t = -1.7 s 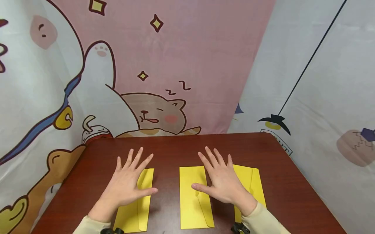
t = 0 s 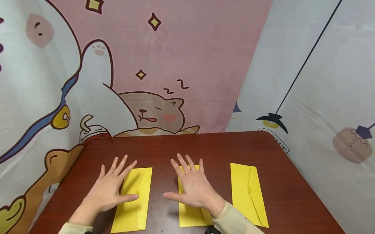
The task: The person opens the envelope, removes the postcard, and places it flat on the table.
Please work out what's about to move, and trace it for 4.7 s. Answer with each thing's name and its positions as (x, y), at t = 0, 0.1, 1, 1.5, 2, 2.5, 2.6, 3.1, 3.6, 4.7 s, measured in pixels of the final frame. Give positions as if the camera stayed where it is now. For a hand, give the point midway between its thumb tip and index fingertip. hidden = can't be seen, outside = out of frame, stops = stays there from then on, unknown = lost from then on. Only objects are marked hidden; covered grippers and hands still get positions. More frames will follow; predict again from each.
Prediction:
right hand: (172, 177) (170, 177) (154, 187) (145, 195) (137, 203) (136, 207) (136, 207) (136, 208) (139, 207) (148, 200)

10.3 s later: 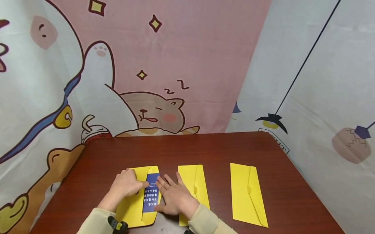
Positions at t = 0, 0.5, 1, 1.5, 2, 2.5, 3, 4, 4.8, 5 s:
blue postcard with white text: (151, 193) (151, 192) (152, 192) (153, 191) (152, 188) (153, 188) (156, 187) (166, 181) (173, 179) (173, 182)

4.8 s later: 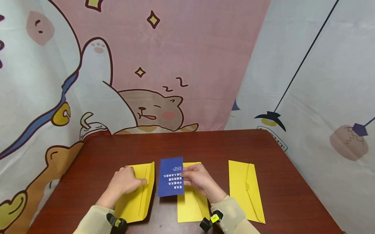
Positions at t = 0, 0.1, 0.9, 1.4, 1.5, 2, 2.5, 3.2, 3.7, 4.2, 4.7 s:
blue postcard with white text: (171, 177) (170, 179) (159, 191) (157, 194) (158, 194) (158, 193) (170, 183) stops
left hand: (143, 180) (143, 180) (143, 179) (143, 180) (143, 180) (143, 180) (142, 179) (154, 168) (190, 187) unknown
right hand: (183, 174) (182, 176) (175, 186) (174, 192) (174, 192) (177, 189) (190, 176) (191, 186) (194, 189) (195, 191) (197, 190)

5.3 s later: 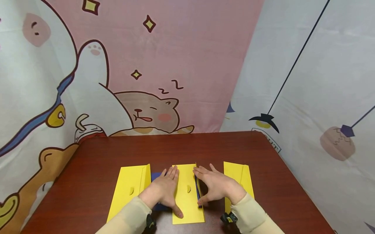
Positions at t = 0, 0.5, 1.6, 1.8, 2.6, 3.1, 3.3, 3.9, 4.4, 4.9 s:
right hand: (199, 187) (204, 187) (208, 192) (208, 192) (208, 192) (204, 188) stops

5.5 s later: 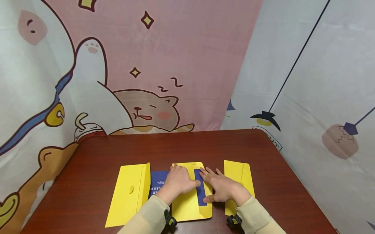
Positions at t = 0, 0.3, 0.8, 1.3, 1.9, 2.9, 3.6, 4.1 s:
right hand: (205, 187) (205, 187) (206, 187) (208, 188) (210, 187) (212, 187) (214, 186) (212, 181)

